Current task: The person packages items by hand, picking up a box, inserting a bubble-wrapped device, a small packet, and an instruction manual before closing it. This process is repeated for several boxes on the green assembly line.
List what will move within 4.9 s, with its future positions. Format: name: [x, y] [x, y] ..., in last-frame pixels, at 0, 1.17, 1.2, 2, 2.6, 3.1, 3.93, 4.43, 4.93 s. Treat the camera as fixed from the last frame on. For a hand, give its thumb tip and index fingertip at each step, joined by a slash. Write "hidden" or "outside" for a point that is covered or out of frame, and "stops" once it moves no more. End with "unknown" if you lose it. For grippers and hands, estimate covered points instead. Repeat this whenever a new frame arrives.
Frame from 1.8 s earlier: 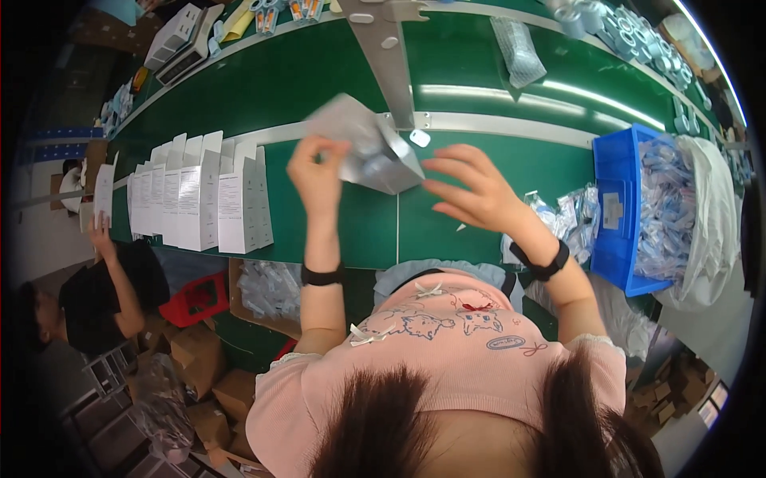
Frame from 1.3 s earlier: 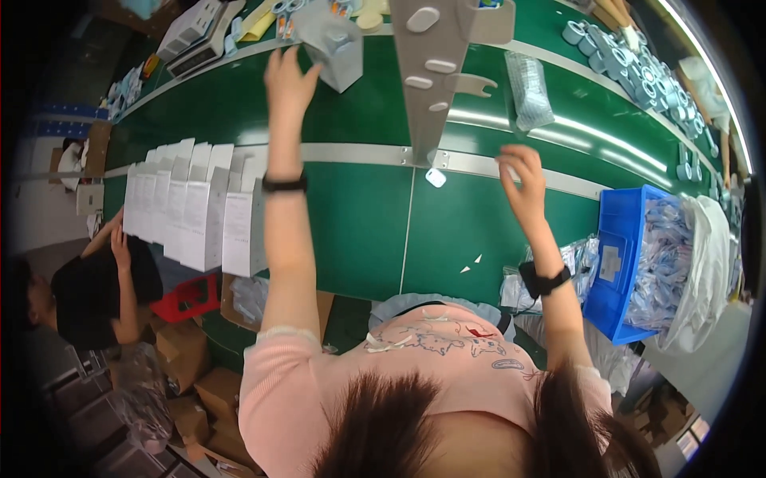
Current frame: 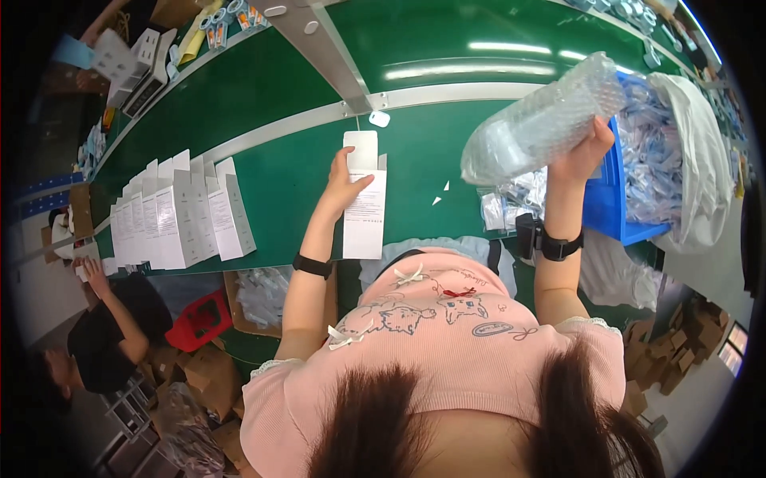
white product box: [364, 203] [387, 140] [388, 138] [375, 141] [231, 63] [132, 117] stops
bubble-wrapped device: [541, 123] [381, 135] [383, 134] [374, 129] [241, 57] [194, 69] hidden hidden hidden
small plastic packet: hidden [559, 153] [559, 153] [380, 144] [258, 63] hidden hidden hidden hidden
left hand: [375, 179]/[348, 147] [394, 166]/[352, 141] [394, 167]/[353, 140] [364, 139]/[353, 143] [224, 60]/[224, 70] [320, 172]/[299, 150] [335, 215]/[316, 197] [339, 214]/[320, 195] unknown
right hand: [604, 116]/[593, 83] [564, 149]/[567, 137] [570, 160]/[571, 150] [404, 154]/[391, 144] [481, 152]/[475, 143] [411, 161]/[402, 151] [391, 166]/[388, 145] [396, 164]/[391, 142] unknown

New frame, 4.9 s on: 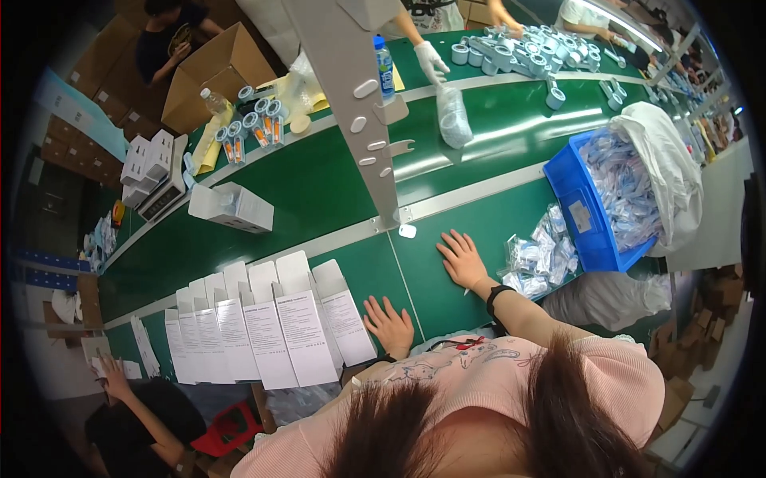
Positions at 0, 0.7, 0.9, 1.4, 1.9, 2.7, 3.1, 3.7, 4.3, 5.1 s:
white product box: [343, 318] [353, 318] [347, 317] [382, 304] [384, 311] [478, 272] [492, 276] [461, 252] [454, 253] [450, 116]
white product box: [306, 327] [306, 327] [306, 327] [306, 327] [306, 327] [306, 327] [306, 327] [306, 327] [306, 327] [337, 310]
bubble-wrapped device: [452, 116] [452, 116] [452, 116] [452, 116] [419, 139] [516, 205] [544, 239] [467, 260] [462, 186] [451, 113]
small plastic packet: hidden hidden hidden hidden hidden hidden hidden [548, 218] [445, 257] hidden

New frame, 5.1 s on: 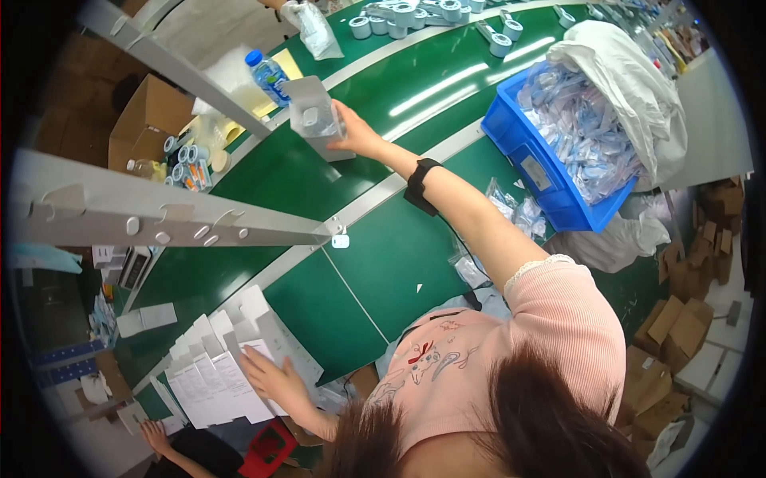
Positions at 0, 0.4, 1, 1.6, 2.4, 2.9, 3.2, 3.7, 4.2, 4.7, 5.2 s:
white product box: [318, 119] [224, 220] stops
white product box: [278, 347] [360, 306] [354, 287] [354, 282] [363, 293] [362, 287] [355, 272] [361, 299] [357, 255] [347, 277] [347, 272]
bubble-wrapped device: [315, 31] [315, 31] [315, 31] [315, 31] [315, 31] [338, 131] [364, 150] [338, 287] [360, 260] [346, 280] [350, 270]
small plastic packet: hidden hidden hidden hidden hidden hidden hidden hidden [417, 202] [379, 242] [368, 280]
handful of plastic packets: hidden hidden [574, 155] [581, 142] [422, 205] [416, 206] hidden hidden hidden hidden hidden
left hand: [290, 359]/[240, 347] [373, 313]/[336, 284] [372, 295]/[343, 269] [371, 290]/[341, 265] [363, 275]/[329, 260] [371, 284]/[328, 256] [373, 283]/[329, 262] [380, 293]/[328, 289] [380, 275]/[336, 276] [343, 281]/[335, 291] [298, 321]/[256, 316]
right hand: [327, 147]/[329, 104] [572, 150]/[563, 111] [566, 190]/[551, 151] [578, 146]/[581, 126] [432, 216]/[410, 193] [329, 133]/[312, 102] [355, 127]/[364, 83] [383, 271]/[351, 245] [403, 184]/[396, 162] [392, 237]/[390, 224] [377, 287]/[348, 249]

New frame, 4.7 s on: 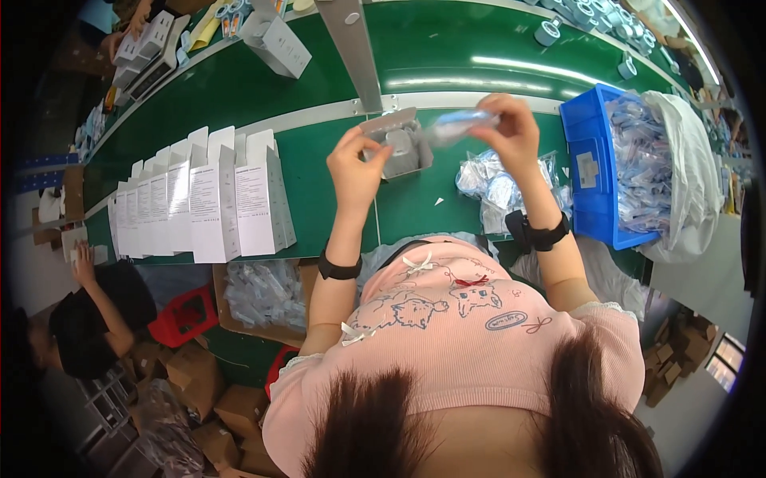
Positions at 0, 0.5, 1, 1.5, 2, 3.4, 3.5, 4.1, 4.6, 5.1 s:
white product box: [396, 146] [398, 141] [471, 10] [386, 17] stops
white product box: [263, 200] [263, 200] [334, 193] [350, 188] hidden [355, 180] stops
bubble-wrapped device: [400, 143] [402, 141] [473, 7] [466, 1] hidden hidden hidden hidden hidden hidden
small plastic packet: [457, 124] [414, 160] hidden hidden hidden hidden hidden hidden hidden hidden
handful of plastic packets: hidden hidden hidden hidden [629, 144] [495, 115] [486, 117] [496, 122] stops
left hand: [389, 148]/[375, 154] [311, 171]/[274, 139] [340, 218]/[323, 173] [364, 211]/[357, 174] unknown
right hand: [470, 128]/[479, 113] [414, 175]/[417, 118] [458, 31]/[493, 5] [627, 100]/[636, 82] [626, 164]/[618, 124] [515, 132]/[515, 111] [498, 136]/[496, 116] [512, 143]/[519, 114] [509, 108]/[517, 96] [504, 118]/[520, 112]

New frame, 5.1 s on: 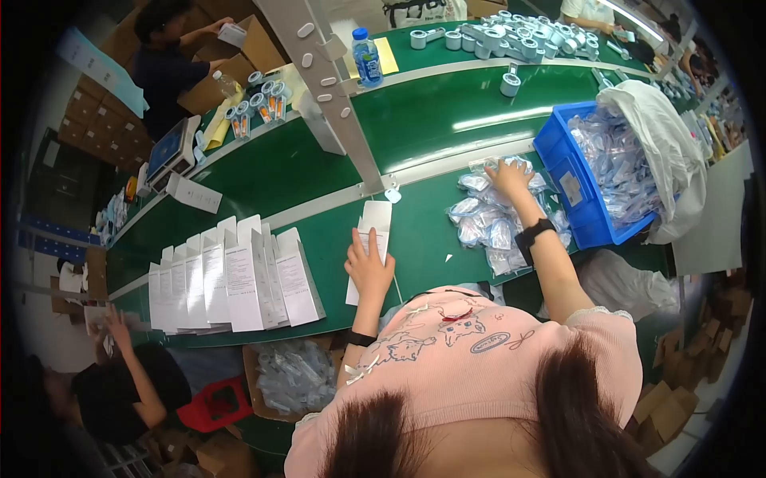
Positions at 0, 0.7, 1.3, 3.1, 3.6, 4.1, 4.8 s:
right hand: [488, 170]/[500, 160] [582, 252]/[579, 256] [572, 249]/[561, 253] [566, 239]/[556, 244] stops

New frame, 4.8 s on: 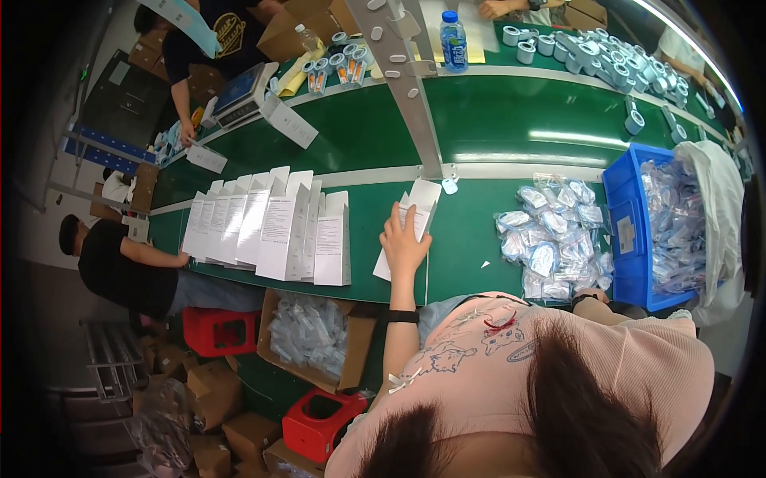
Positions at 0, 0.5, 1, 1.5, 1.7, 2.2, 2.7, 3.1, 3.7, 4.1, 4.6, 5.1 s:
white product box: [406, 232] [406, 232] [406, 232] [406, 231] [412, 234] [409, 245] [422, 224] [444, 190] [432, 186] [416, 189] [430, 209] [425, 207]
bubble-wrapped device: hidden hidden [526, 108] [526, 108] [526, 108] [526, 108] [512, 118] [504, 154] [467, 158] [426, 198] [437, 220] hidden
small plastic packet: hidden hidden hidden hidden hidden hidden hidden hidden hidden hidden [582, 197] [439, 213]
right hand: [607, 282]/[600, 285] [607, 282]/[601, 286] [604, 285]/[600, 289] [602, 296]/[597, 298] [605, 300]/[598, 299] [606, 243]/[615, 232] [504, 136]/[510, 109] [489, 144]/[495, 112] [466, 157]/[515, 138] [480, 200]/[479, 180] [588, 198]/[589, 185] [468, 211]/[457, 201]

